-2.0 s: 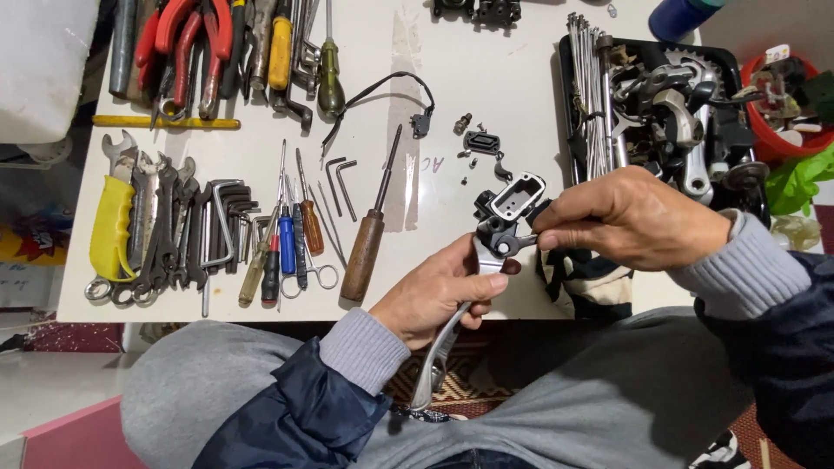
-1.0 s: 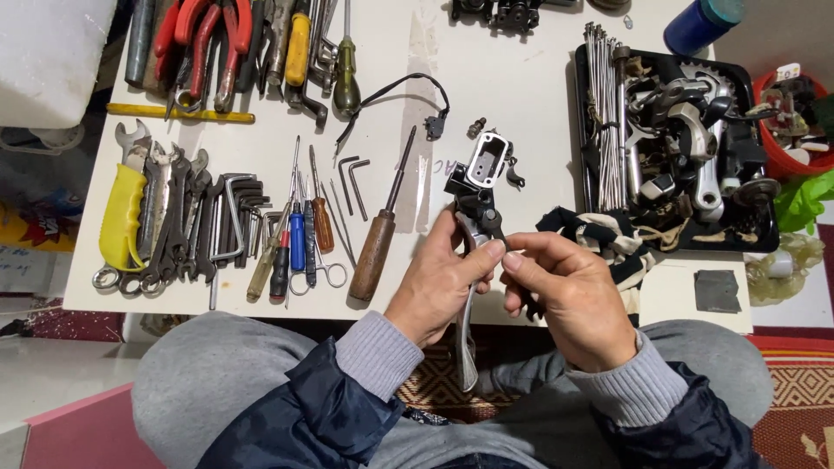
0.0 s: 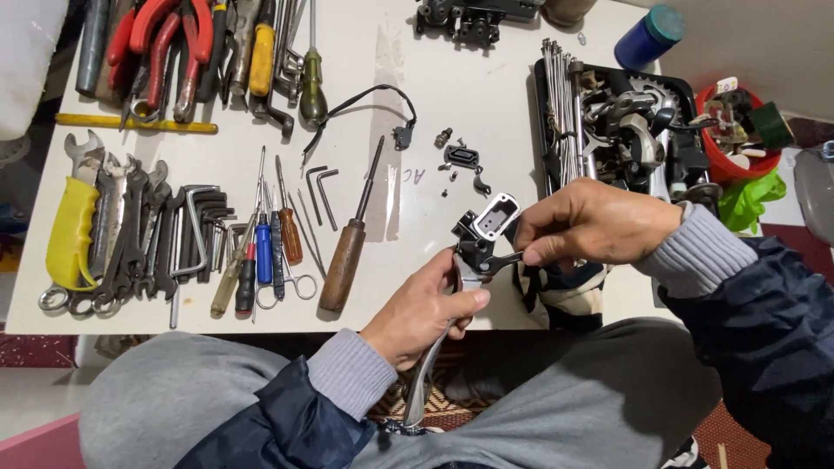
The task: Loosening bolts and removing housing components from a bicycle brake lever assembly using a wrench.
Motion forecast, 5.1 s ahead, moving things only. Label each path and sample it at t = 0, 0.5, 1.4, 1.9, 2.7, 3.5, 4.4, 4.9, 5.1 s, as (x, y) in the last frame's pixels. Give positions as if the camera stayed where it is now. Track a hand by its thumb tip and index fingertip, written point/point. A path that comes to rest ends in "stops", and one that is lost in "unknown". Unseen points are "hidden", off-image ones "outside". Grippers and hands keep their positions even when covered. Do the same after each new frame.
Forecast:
brake lever assembly with silver lever: (469, 271) (436, 239) (445, 248) (474, 277) (446, 252) (446, 251) (446, 247) stops
small dark open-end wrench: (520, 257) (491, 243) (482, 260) (526, 261) (488, 261) (483, 262) (498, 255) (484, 283) (484, 274)
left hand: (484, 294)/(477, 270) (460, 248)/(449, 231) (467, 259)/(454, 241) (483, 304)/(490, 275) (473, 263)/(459, 244) (468, 265)/(457, 244) (466, 262)/(453, 240) stops
right hand: (525, 265)/(530, 269) (492, 252)/(488, 222) (487, 261)/(483, 243) (540, 264)/(515, 257) (485, 270)/(491, 249) (478, 273)/(478, 254) (501, 261)/(491, 261) (483, 270)/(473, 275) (484, 268)/(476, 274)

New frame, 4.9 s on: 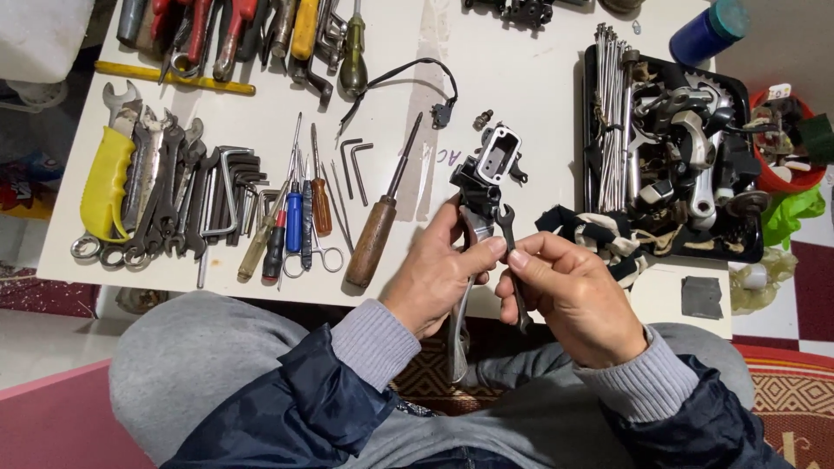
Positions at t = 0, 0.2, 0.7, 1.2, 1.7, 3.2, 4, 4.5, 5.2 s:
brake lever assembly with silver lever: (478, 227) (477, 224) (479, 225) (489, 246) (481, 234) (482, 230) (491, 244) (480, 228) (470, 221)
small dark open-end wrench: (513, 267) (515, 257) (517, 257) (543, 234) (548, 245) (523, 246) (553, 231) (525, 260) (505, 271)
left hand: (500, 242)/(483, 211) (502, 239)/(486, 215) (504, 242)/(486, 217) (503, 274)/(508, 239) (501, 256)/(495, 234) (506, 244)/(490, 229) (507, 269)/(511, 248) (501, 248)/(494, 234) (490, 224)/(481, 216)
right hand: (514, 253)/(502, 258) (516, 252)/(506, 258) (518, 249)/(507, 252) (562, 239)/(550, 234) (561, 253)/(549, 254) (530, 244)/(521, 249) (565, 239)/(557, 227) (534, 269)/(522, 256) (504, 262)/(500, 246)

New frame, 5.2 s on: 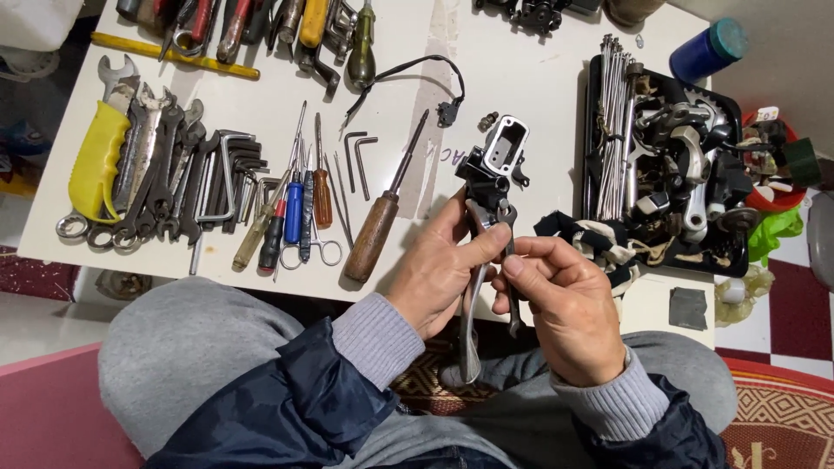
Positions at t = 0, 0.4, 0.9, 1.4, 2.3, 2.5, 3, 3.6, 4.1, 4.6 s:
brake lever assembly with silver lever: (480, 218) (475, 206) (480, 204) (494, 217) (485, 211) (487, 210) (489, 204) (488, 206) (498, 212) (488, 206)
small dark open-end wrench: (511, 270) (506, 265) (510, 245) (538, 219) (516, 244) (514, 255) (510, 269) (519, 238) (568, 227) (522, 245)
left hand: (500, 221)/(490, 214) (485, 201)/(492, 203) (479, 205)/(485, 202) (489, 208)/(502, 202) (486, 211)/(496, 198) (488, 206)/(499, 201) (492, 214)/(499, 212) (492, 216)/(502, 209) (494, 220)/(512, 213) (489, 214)/(497, 200)
right hand: (511, 261)/(508, 245) (511, 252)/(506, 241) (512, 246)/(510, 239) (550, 224)/(541, 214) (522, 248)/(509, 253) (521, 245)/(510, 258) (521, 240)/(495, 257) (524, 250)/(509, 263) (583, 244)/(572, 228) (531, 245)/(507, 253)

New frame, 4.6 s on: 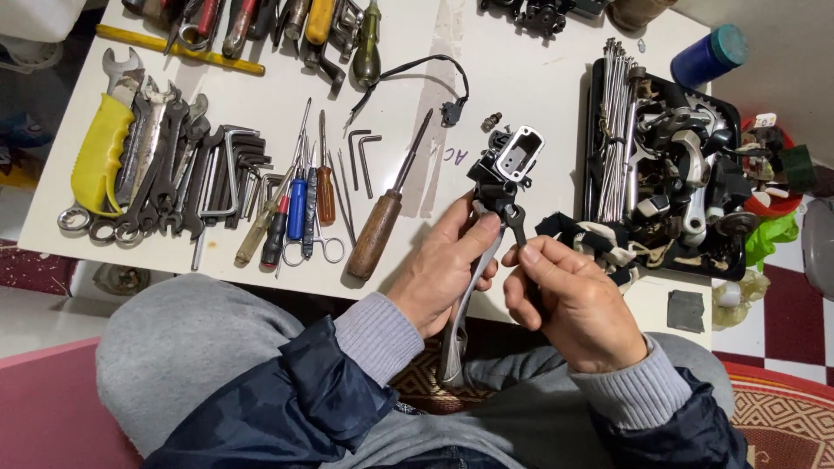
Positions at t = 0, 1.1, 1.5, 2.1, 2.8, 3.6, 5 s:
small dark open-end wrench: (524, 248) (562, 243) (526, 255) (515, 268) (532, 240) (528, 252) (507, 271)
left hand: (491, 216)/(499, 202) (496, 229)/(510, 225) (492, 219)/(497, 201) (491, 218)/(496, 202) (497, 221)/(499, 199) (492, 220)/(494, 203) (490, 217)/(486, 186)
right hand: (532, 247)/(509, 255) (577, 258)/(558, 255) (529, 251)/(513, 253) (523, 251)/(501, 257) (537, 247)/(521, 252) (533, 249)/(519, 256) (520, 243)/(496, 249)

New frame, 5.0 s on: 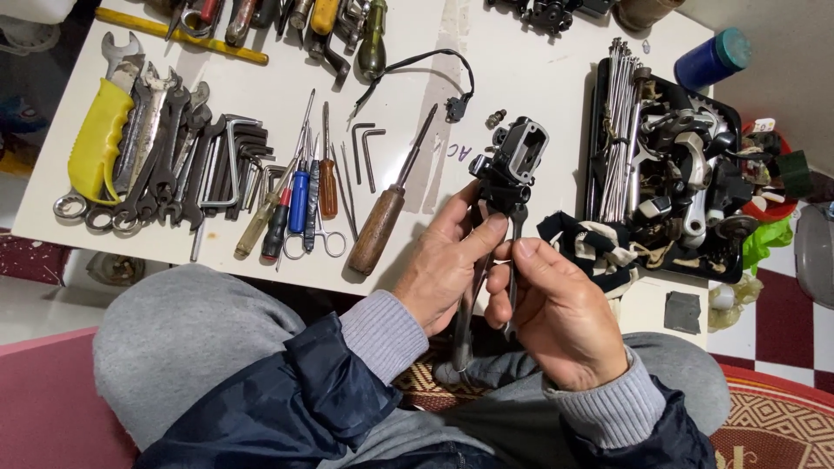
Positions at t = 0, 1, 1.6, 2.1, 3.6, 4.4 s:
small dark open-end wrench: (513, 270) (551, 230) (561, 217) (545, 221) (529, 241) (536, 260)
left hand: (499, 214)/(494, 183) (506, 236)/(513, 214) (499, 220)/(497, 193) (502, 219)/(500, 196) (501, 218)/(492, 186) (501, 219)/(495, 191)
right hand: (528, 242)/(504, 247) (564, 239)/(549, 241) (518, 216)/(533, 211) (517, 210)/(524, 208) (535, 238)/(523, 228) (538, 250)/(529, 241)

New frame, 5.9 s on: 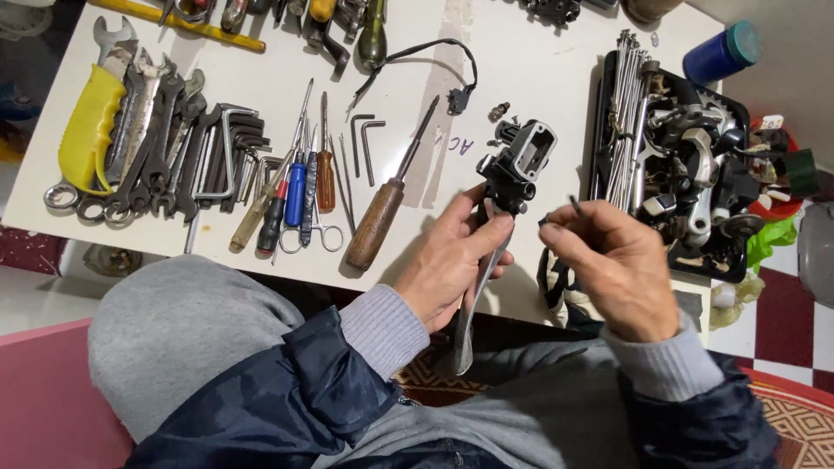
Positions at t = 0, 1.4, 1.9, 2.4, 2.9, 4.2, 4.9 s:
small dark open-end wrench: (579, 214) (517, 263) (554, 224) (560, 219) (535, 227) (510, 266) (544, 211)
left hand: (504, 222)/(506, 198) (503, 215)/(494, 180) (508, 236)/(517, 220) (509, 223)/(500, 193) (505, 222)/(498, 193) (499, 215)/(489, 176) (500, 221)/(503, 193)
right hand: (550, 234)/(551, 224) (525, 236)/(513, 235) (567, 228)/(559, 219) (532, 223)/(540, 210) (519, 213)/(528, 208) (524, 231)/(504, 233) (554, 215)/(536, 213)

